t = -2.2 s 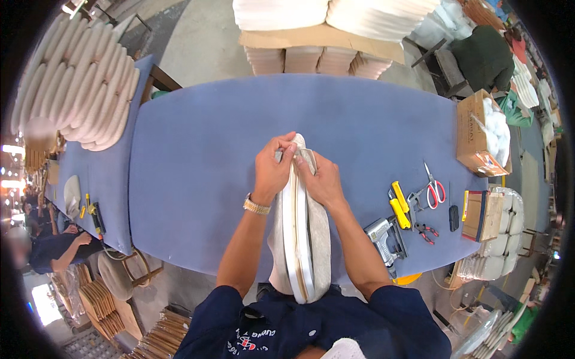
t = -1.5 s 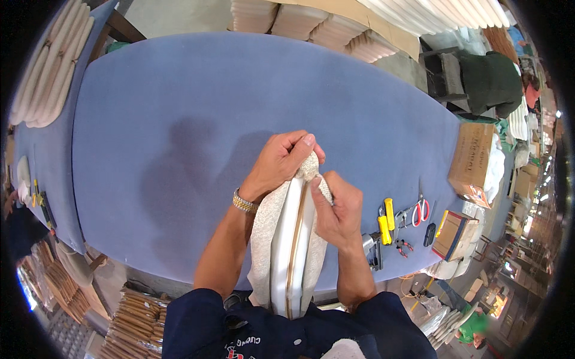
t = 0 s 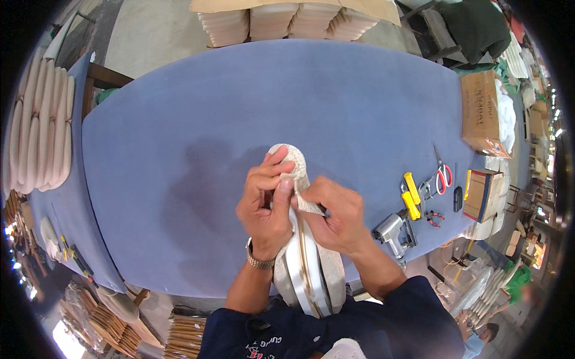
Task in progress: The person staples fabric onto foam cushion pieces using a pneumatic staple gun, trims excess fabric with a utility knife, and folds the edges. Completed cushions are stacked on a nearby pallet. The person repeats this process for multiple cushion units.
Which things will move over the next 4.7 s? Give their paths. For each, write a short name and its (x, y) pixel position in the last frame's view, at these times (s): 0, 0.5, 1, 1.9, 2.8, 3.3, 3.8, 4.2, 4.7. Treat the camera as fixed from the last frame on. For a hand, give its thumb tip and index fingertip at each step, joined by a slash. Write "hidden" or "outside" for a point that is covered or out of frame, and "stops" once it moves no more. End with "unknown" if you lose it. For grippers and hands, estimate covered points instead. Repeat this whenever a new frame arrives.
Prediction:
beige fabric-covered foam cushion: (304, 241) (287, 225) (287, 231) (293, 233) (285, 239) (295, 227) (317, 232) (340, 230) (333, 244)
silver pneumatic staple gun: (394, 235) (394, 235) (394, 235) (413, 206) (344, 227) (357, 192) (324, 172) (366, 204) (374, 209)
left hand: (287, 178)/(287, 182) (268, 187)/(267, 191) (263, 182)/(262, 186) (293, 193)/(289, 193) (298, 196)/(291, 196) (301, 169)/(300, 161) (294, 113)/(297, 130) (337, 132)/(331, 134) (341, 141)/(327, 156)
right hand: (293, 205)/(299, 199) (281, 163)/(262, 157) (291, 160)/(280, 148) (396, 223)/(403, 194) (338, 243)/(327, 177) (352, 212)/(337, 156) (338, 181)/(312, 142) (378, 205)/(358, 171) (374, 221)/(361, 182)

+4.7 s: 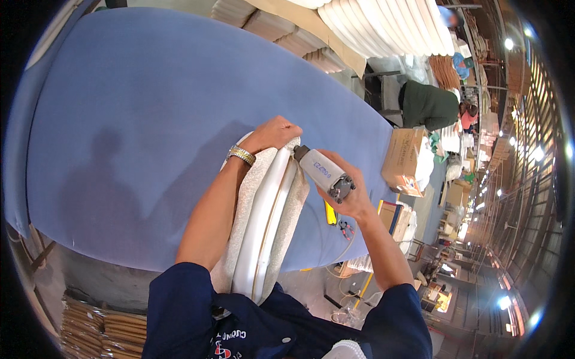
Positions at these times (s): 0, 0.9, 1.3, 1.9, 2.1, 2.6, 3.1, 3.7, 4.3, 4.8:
beige fabric-covered foam cushion: (266, 218) (262, 218) (259, 218) (229, 209) (226, 211) (217, 206) (194, 185) (299, 284) (309, 307) (275, 293)
silver pneumatic staple gun: (323, 173) (324, 170) (318, 165) (291, 148) (284, 144) (278, 134) (275, 162) (284, 214) stops
left hand: (298, 130)/(281, 139) (298, 128)/(290, 141) (296, 129)/(290, 143) (272, 140)/(276, 138) (264, 144)/(268, 144) (254, 128)/(259, 135) (249, 88)/(253, 105) (377, 196)/(351, 212) (340, 323)/(311, 291) (295, 303)/(329, 325)
right hand: (318, 188)/(316, 153) (317, 184)/(314, 152) (313, 181)/(309, 150) (284, 167)/(282, 134) (282, 164)/(279, 134) (273, 154)/(272, 127) (263, 167)/(268, 140) (325, 182)/(321, 154) (368, 263)/(351, 214) (290, 209)/(235, 178)

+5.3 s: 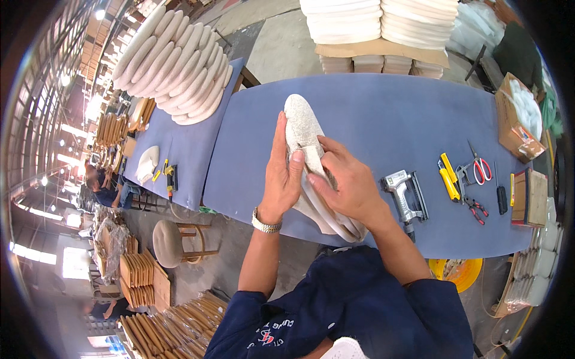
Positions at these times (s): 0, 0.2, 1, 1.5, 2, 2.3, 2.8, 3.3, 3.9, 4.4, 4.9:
beige fabric-covered foam cushion: (314, 171) (319, 174) (322, 178) (324, 186) (319, 181) (313, 188) (326, 174) (332, 172) (322, 171) (321, 173) (305, 176)
left hand: (303, 151)/(280, 117) (302, 153)/(279, 118) (289, 147)/(276, 115) (282, 106)/(300, 123) (249, 127)/(270, 139) (230, 167)/(251, 173) (285, 209)/(294, 204) (294, 216)/(301, 212) (292, 324)/(295, 327) (306, 317)/(307, 318) (263, 202)/(266, 197)
right hand: (313, 175)/(324, 165) (329, 162)/(332, 167) (328, 146)/(335, 159) (338, 156)/(339, 165) (373, 205)/(372, 194) (368, 161)/(367, 163) (329, 126)/(338, 125) (338, 122)/(341, 119) (314, 147)/(313, 141) (314, 148)/(312, 142) (343, 174)/(341, 160)

